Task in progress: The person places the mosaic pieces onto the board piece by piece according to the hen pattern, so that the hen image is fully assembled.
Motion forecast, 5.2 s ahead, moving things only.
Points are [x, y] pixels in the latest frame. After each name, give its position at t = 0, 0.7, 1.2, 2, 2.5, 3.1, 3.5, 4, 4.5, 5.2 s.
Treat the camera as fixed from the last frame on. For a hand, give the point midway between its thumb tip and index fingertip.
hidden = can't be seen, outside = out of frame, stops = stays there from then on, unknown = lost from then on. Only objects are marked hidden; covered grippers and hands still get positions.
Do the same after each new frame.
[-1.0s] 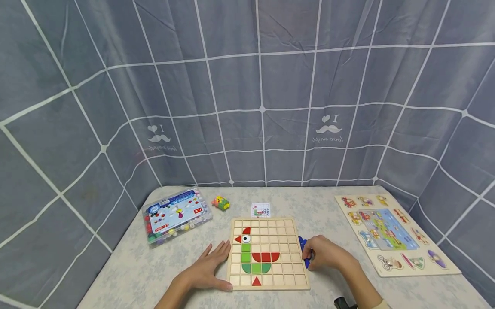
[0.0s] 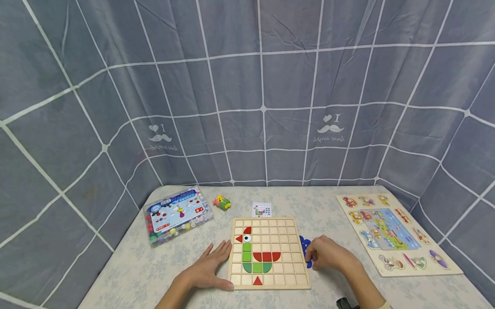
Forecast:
blue semicircle mosaic piece: [309, 264] [312, 267] [312, 267] [295, 250] [277, 249] stops
right hand: [309, 269] [312, 271] [312, 272] [293, 254] [275, 252] [274, 252] [274, 252] [275, 252] [275, 251] [291, 251]

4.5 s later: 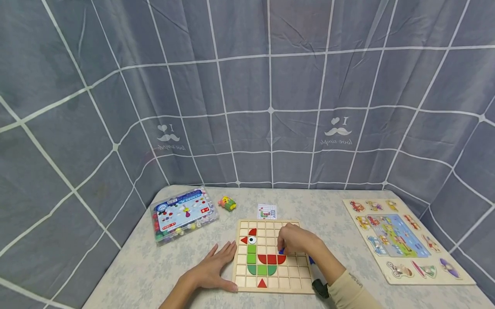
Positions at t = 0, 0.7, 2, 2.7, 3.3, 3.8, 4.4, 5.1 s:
blue semicircle mosaic piece: hidden hidden [320, 264] [308, 253] [291, 241] stops
right hand: [280, 254] [296, 254] [321, 268] [306, 257] [290, 245] [288, 246] [290, 245] [312, 256]

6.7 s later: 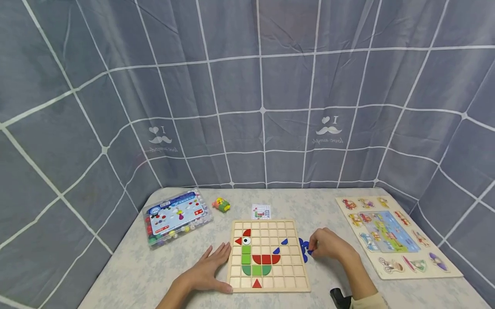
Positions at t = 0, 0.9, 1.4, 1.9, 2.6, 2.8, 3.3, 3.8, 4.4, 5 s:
blue semicircle mosaic piece: [310, 251] [285, 251] stops
blue semicircle mosaic piece: hidden hidden hidden hidden [310, 247] [310, 247] [312, 249] [313, 252] [314, 253] [294, 256]
right hand: [312, 255] [285, 253] [285, 254] [290, 254] [308, 251] [309, 251] [312, 251] [314, 255] [315, 257] [294, 258]

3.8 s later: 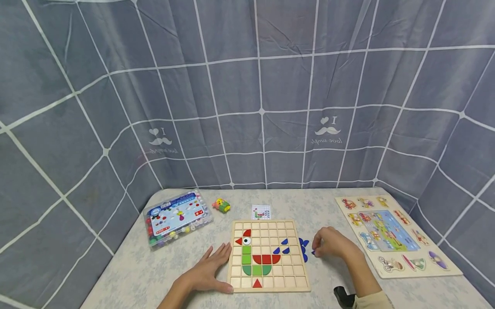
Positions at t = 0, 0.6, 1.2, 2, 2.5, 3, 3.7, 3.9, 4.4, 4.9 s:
blue semicircle mosaic piece: [313, 251] [314, 253] [294, 255] [287, 261] stops
right hand: [314, 255] [315, 256] [294, 258] [285, 264] [287, 263] [304, 257] [305, 261] [306, 261] stops

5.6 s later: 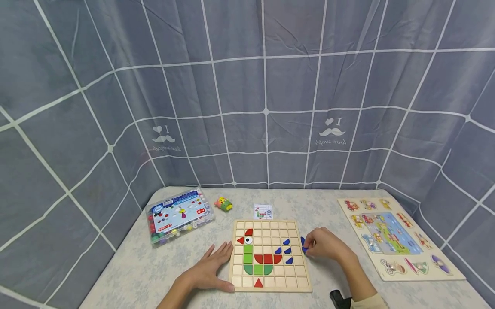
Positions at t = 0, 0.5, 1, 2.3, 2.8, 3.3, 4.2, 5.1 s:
blue semicircle mosaic piece: [305, 250] [295, 241] stops
blue semicircle mosaic piece: hidden hidden hidden [307, 244] [311, 247] stops
right hand: [306, 254] [294, 245] [292, 245] [306, 246] [311, 248] [316, 254] stops

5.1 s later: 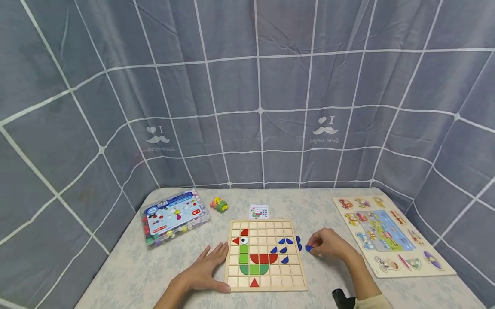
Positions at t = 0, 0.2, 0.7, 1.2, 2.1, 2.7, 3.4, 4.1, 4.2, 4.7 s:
blue semicircle mosaic piece: [309, 248] [303, 249] [292, 248] stops
blue semicircle mosaic piece: [299, 246] [299, 246] hidden hidden [299, 247] [301, 248] [304, 251] [309, 255] stops
right hand: [308, 253] [302, 253] [290, 252] [290, 254] [298, 247] [298, 250] [306, 256] [310, 258] stops

